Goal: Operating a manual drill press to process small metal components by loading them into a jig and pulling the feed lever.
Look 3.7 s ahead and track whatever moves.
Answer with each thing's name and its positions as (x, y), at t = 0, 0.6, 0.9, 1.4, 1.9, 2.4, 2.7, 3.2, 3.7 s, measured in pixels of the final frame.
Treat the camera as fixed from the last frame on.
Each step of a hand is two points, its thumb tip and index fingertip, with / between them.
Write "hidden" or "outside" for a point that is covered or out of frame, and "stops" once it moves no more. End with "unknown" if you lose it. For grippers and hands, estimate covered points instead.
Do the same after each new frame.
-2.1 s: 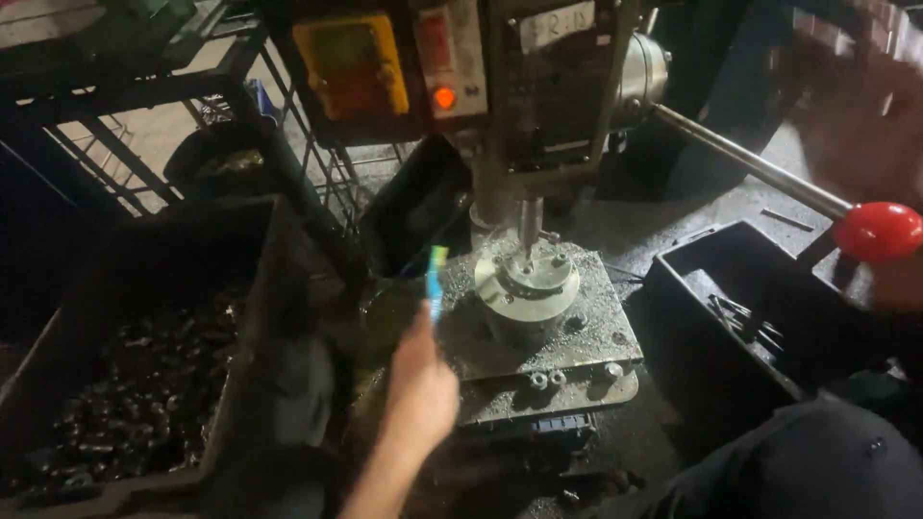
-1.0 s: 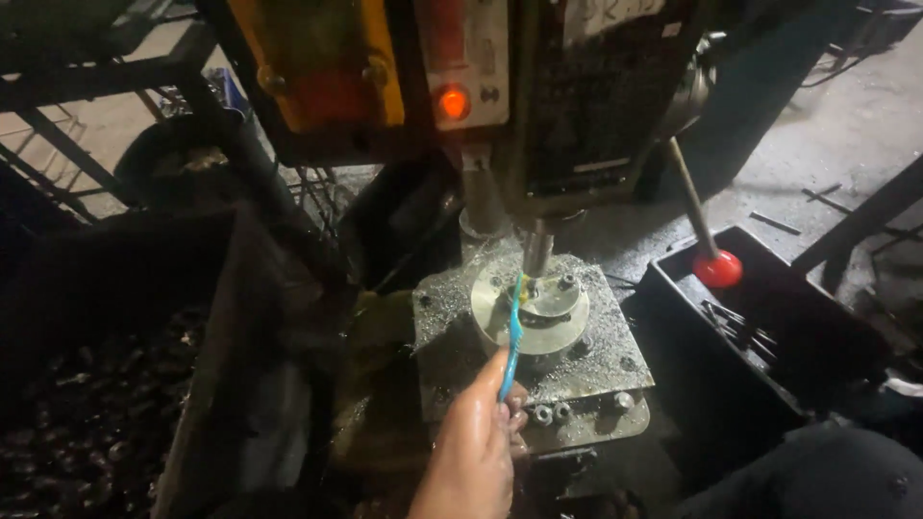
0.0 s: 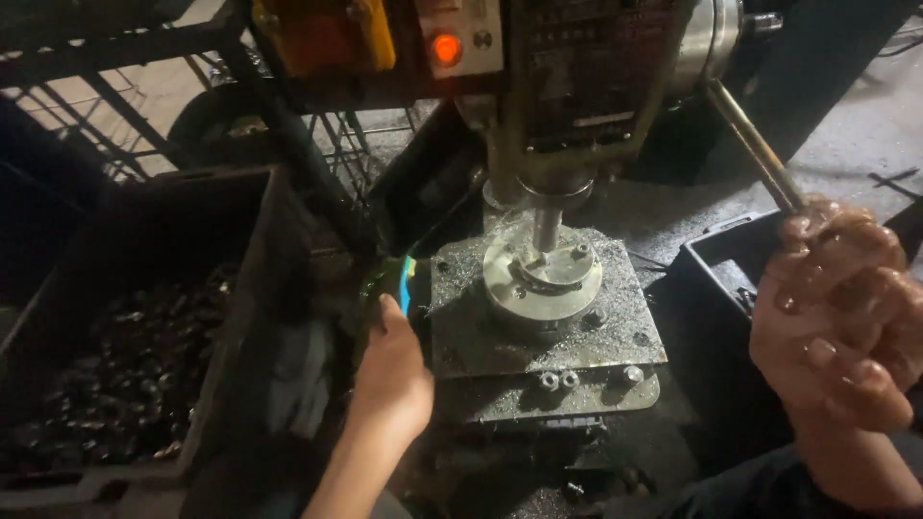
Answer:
blue toothbrush: (405, 293) (390, 302) (396, 296) (395, 303) (389, 315) stops
steel feed lever with red knobs: (757, 148) (714, 192) stops
left hand: (407, 369)/(378, 295) (396, 353)/(378, 293) (418, 361)/(377, 294) (418, 337)/(386, 308) (438, 350)/(408, 322) (370, 340)/(357, 324) (190, 369)/(201, 350) (201, 360)/(215, 335) (202, 351)/(219, 330)
right hand: (836, 357)/(845, 346) (644, 350)/(649, 335) (616, 369)/(597, 350) (595, 363)/(582, 362) stops

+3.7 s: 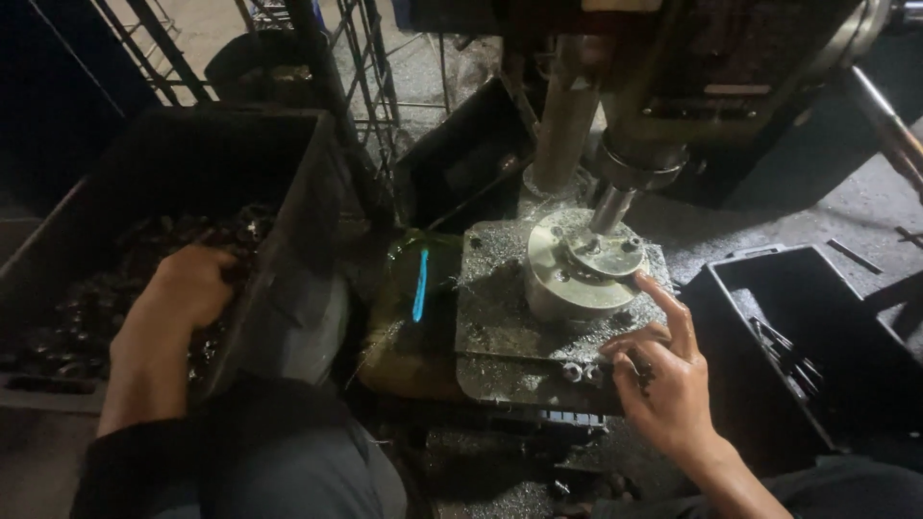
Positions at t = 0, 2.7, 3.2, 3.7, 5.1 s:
swiveling metal jig plate: (607, 252) (607, 252) (607, 252) (633, 265) (630, 265)
left hand: (220, 286)/(239, 269) (260, 227)/(238, 192) (507, 258)/(550, 225) (558, 263)/(572, 244) outside
right hand: (627, 356)/(609, 357) (652, 257)/(663, 197) (634, 392)/(635, 331) (611, 384)/(657, 332) (676, 382)/(690, 383)

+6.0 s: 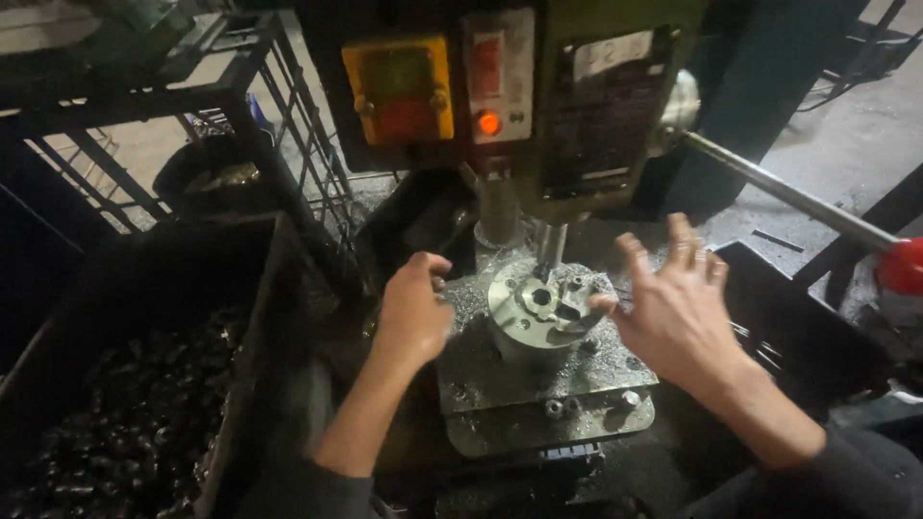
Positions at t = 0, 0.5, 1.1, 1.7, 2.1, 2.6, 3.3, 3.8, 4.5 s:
blue toothbrush: (403, 351) (403, 351) (403, 351) (403, 351) (403, 351) (403, 351) (399, 336) (404, 330) (395, 338)
swiveling metal jig plate: (577, 298) (577, 298) (577, 298) (577, 298) (579, 304) (555, 291) stops
small metal component: (438, 284) (510, 279) (537, 292) stops
left hand: (435, 302)/(446, 269) (508, 297)/(496, 223) (530, 299)/(526, 233) (523, 303)/(536, 251) (511, 297)/(532, 249) (400, 295)/(406, 253) (409, 372)/(385, 348) (413, 378)/(394, 350) (398, 361)/(380, 351)
right hand: (590, 300)/(609, 244) (648, 329)/(656, 311) (637, 335)/(644, 323) (634, 337)/(635, 335) (619, 356)/(615, 344) (600, 379)/(587, 352) (635, 346)/(636, 339) stops

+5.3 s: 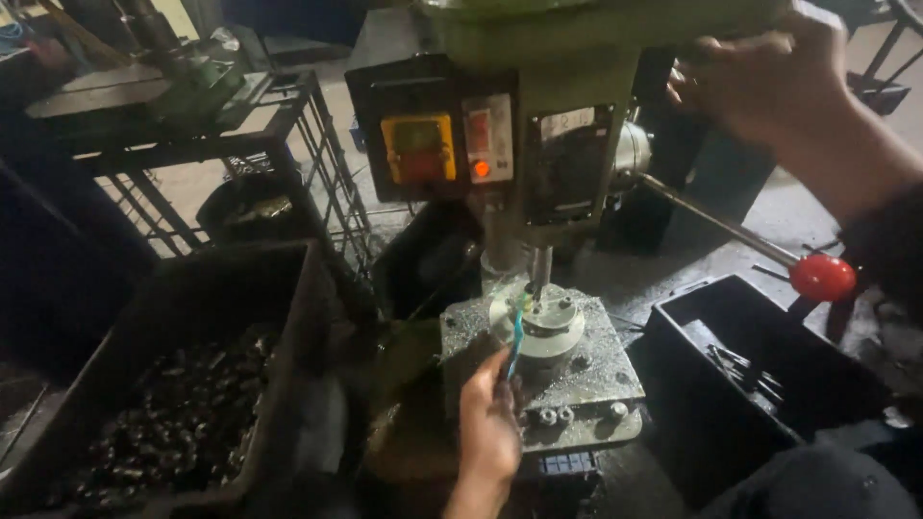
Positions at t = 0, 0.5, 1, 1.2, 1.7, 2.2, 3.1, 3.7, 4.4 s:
blue toothbrush: (516, 340) (522, 345) (526, 338) (496, 331) (434, 337) (427, 343) (414, 358) stops
steel feed lever with red knobs: (733, 231) (729, 228) (724, 223) (718, 235) (699, 243) (708, 216) stops
left hand: (508, 371)/(521, 343) (519, 386)/(519, 348) (518, 377)/(517, 333) (482, 380)/(500, 344) (443, 392)/(422, 345) (436, 392)/(406, 344) (399, 384)/(369, 345) (259, 356)/(261, 347) (271, 359)/(268, 373)

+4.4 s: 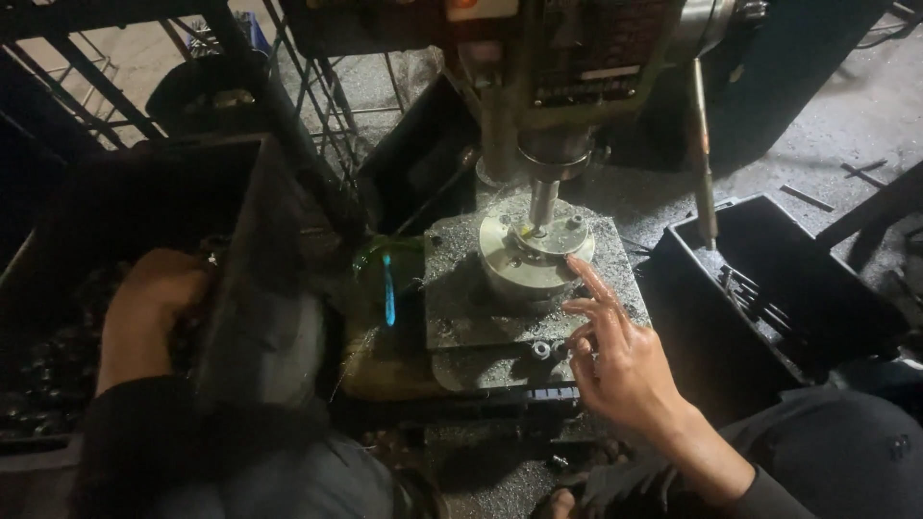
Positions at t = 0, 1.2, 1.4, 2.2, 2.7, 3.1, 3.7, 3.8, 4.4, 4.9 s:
swiveling metal jig plate: (557, 235) (557, 235) (557, 235) (557, 235) (557, 235) (557, 235) (553, 240) (567, 246) stops
small metal component: hidden hidden (193, 185) (445, 190) hidden hidden hidden hidden hidden hidden
left hand: (216, 282)/(216, 297) (199, 205)/(221, 196) (189, 187)/(202, 175) (441, 218)/(478, 186) (472, 251)/(506, 234) (445, 239)/(478, 205) (499, 252)/(515, 248) (499, 257)/(523, 265) (539, 244)/(522, 235) (785, 436)/(730, 415)
right hand: (578, 338)/(570, 312) (579, 335)/(570, 307) (599, 325)/(590, 313) (559, 291)/(545, 241) (601, 241)/(609, 235) (556, 288)/(554, 230) (581, 352)/(584, 306) (563, 364)/(586, 317) (572, 341)/(595, 314) (640, 464)/(617, 474)

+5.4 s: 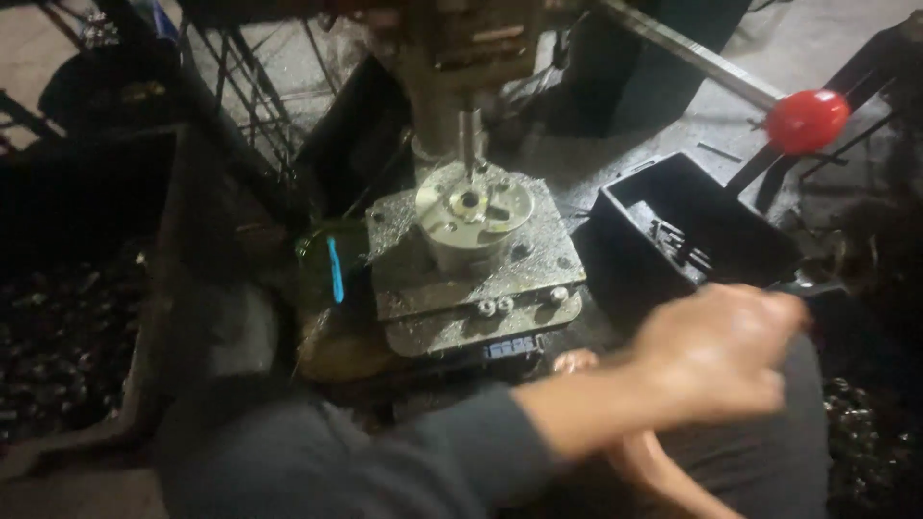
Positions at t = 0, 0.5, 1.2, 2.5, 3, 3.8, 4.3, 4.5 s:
swiveling metal jig plate: (505, 203) (505, 203) (505, 203) (505, 203) (505, 203) (505, 203) (499, 199) (483, 191)
small metal component: hidden hidden (430, 169) (468, 192) stops
left hand: (761, 373)/(774, 347) (365, 232)/(395, 205) (445, 196)/(436, 142) (474, 205)/(479, 167) (470, 202)/(470, 179) (468, 202)/(471, 186) (459, 201)/(468, 178) (410, 189)/(430, 160)
right hand: (613, 408)/(618, 376) (487, 267)/(469, 212) (530, 232)/(525, 203) (550, 249)/(539, 214) (546, 249)/(538, 226) (544, 256)/(541, 228) (536, 268)/(536, 221) (523, 281)/(521, 226)

